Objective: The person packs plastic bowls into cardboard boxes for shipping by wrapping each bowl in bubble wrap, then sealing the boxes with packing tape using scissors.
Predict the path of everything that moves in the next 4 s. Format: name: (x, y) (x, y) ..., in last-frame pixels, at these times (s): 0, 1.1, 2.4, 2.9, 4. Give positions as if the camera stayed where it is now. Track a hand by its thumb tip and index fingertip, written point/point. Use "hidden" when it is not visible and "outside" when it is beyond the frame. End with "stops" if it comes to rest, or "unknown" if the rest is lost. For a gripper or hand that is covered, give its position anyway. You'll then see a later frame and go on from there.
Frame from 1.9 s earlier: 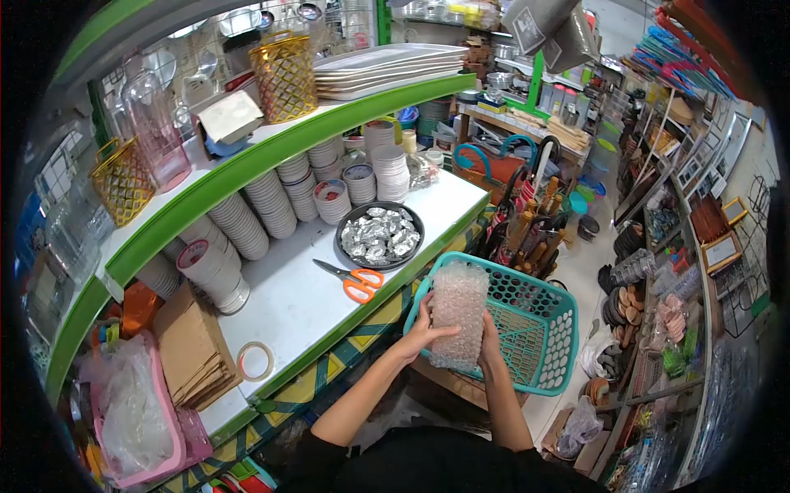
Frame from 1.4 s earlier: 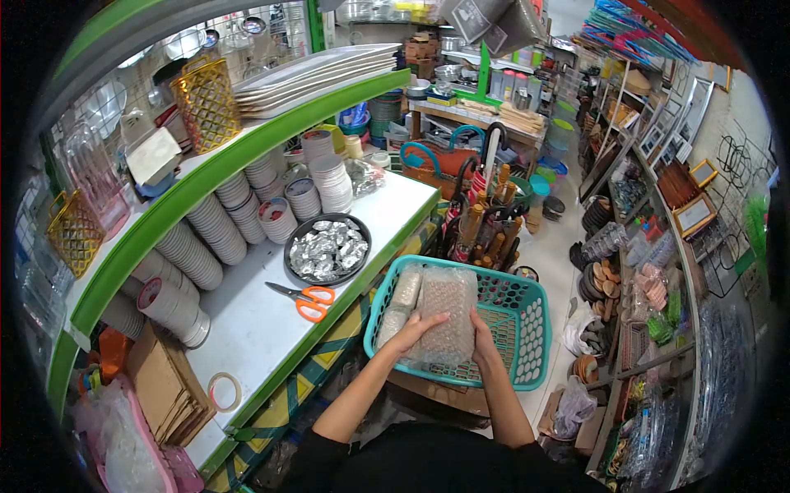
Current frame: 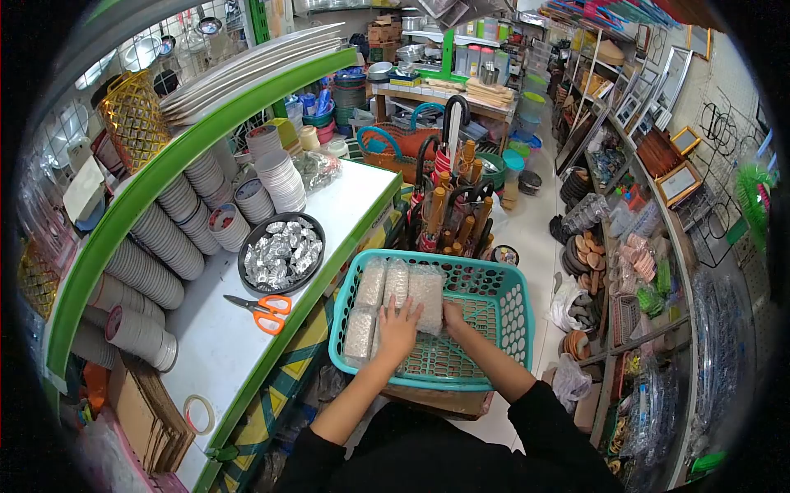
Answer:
left hand: (415, 330)/(422, 303) (416, 335)/(423, 303) (229, 392)/(218, 379) (185, 429)/(171, 416) (167, 436)/(169, 420)
right hand: (439, 297)/(431, 300) (431, 292)/(443, 299) (198, 382)/(201, 379) (151, 403)/(164, 406) (159, 398)/(168, 403)

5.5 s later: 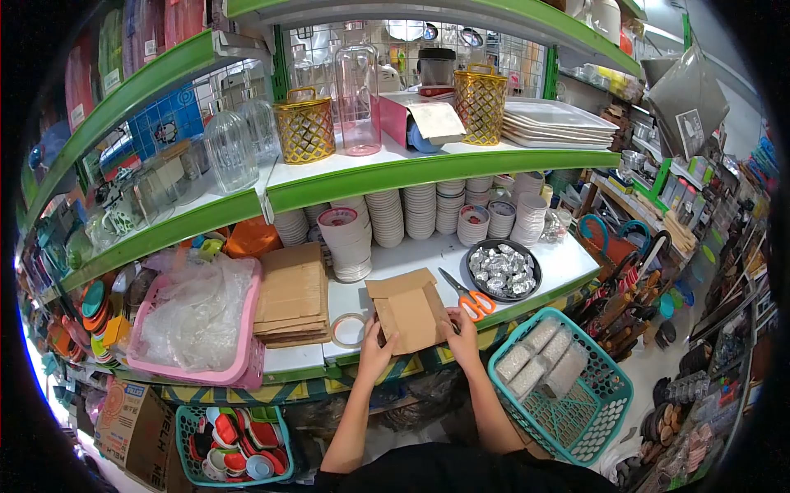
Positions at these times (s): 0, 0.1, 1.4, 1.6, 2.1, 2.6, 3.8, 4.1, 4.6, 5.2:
small brown cardboard box: (406, 311) (406, 309) (422, 308) (419, 312) (419, 309) (415, 306) (415, 306) (410, 307) (409, 304) (393, 292)
left hand: (397, 333)/(383, 315) (402, 336)/(388, 318) (414, 333)/(390, 309) (419, 341)/(401, 317) (413, 333)/(400, 314) (419, 334)/(388, 305) (421, 336)/(387, 305) (419, 342)/(398, 327) (411, 337)/(404, 349) (371, 323)/(363, 314)
right hand: (440, 323)/(445, 310) (441, 323)/(446, 308) (435, 314)/(446, 297) (437, 312)/(454, 290) (433, 325)/(433, 319) (417, 324)/(415, 322) (424, 322)/(423, 320) (417, 324)/(416, 320) (405, 321)/(397, 309) (414, 299)/(428, 273)

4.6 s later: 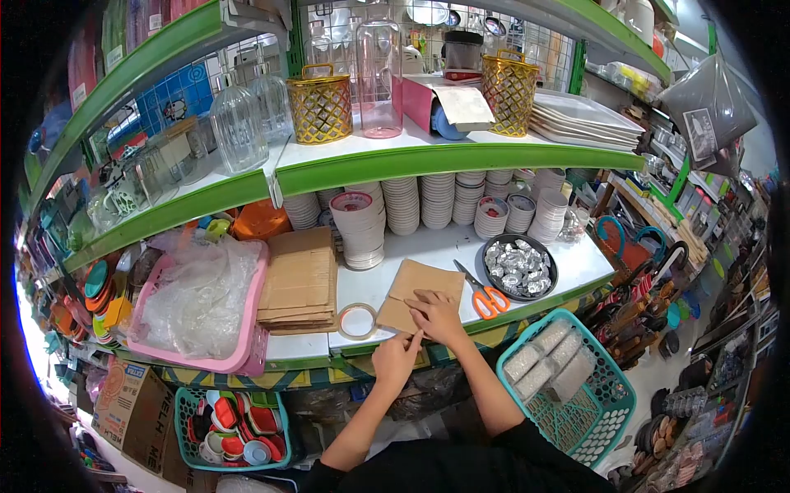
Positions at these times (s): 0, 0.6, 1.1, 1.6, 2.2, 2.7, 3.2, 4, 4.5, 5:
small brown cardboard box: (421, 297) (406, 284) (412, 290) (423, 289) (422, 302) (432, 301) (433, 303) (419, 300) stops
left hand: (422, 333)/(413, 344) (381, 316)/(373, 305) (388, 316)/(373, 300) (419, 326)/(382, 291) (408, 330)/(406, 323) (427, 335)/(399, 300) (429, 342)/(395, 298) (387, 341)/(376, 317) (378, 336)/(375, 327) (374, 322)/(370, 307)
right hand: (415, 315)/(409, 301) (427, 293)/(443, 266) (438, 293)/(453, 274) (436, 304)/(452, 283) (434, 308)/(464, 274) (439, 320)/(469, 279) (437, 326)/(466, 284) (436, 324)/(462, 288) (437, 323)/(460, 289) (436, 326)/(466, 289)

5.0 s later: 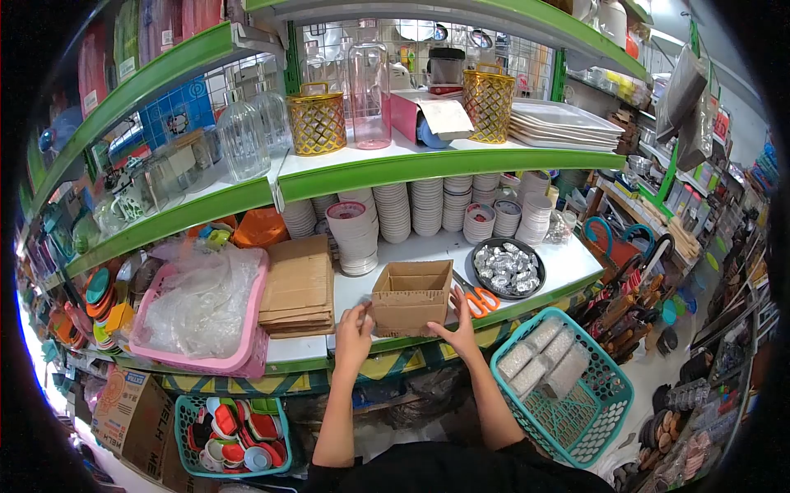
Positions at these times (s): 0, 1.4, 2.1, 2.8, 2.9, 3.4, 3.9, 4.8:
roll of clear packing tape: (360, 320) (394, 318) (396, 338) (367, 339) (365, 336) (362, 339) (343, 350) (360, 367)
left hand: (369, 322)/(365, 308) (409, 343)/(399, 328) (410, 354)/(395, 324) (389, 347)/(354, 311) (388, 345)/(353, 309) (388, 353)/(353, 313) (371, 363)/(338, 325) (380, 383)/(352, 339)
right hand: (429, 324)/(456, 288) (414, 329)/(414, 307) (413, 335)/(413, 316) (419, 320)/(420, 316) (422, 315)/(424, 313) (398, 333)/(398, 318) (366, 355)/(361, 332) (376, 367)/(376, 346)

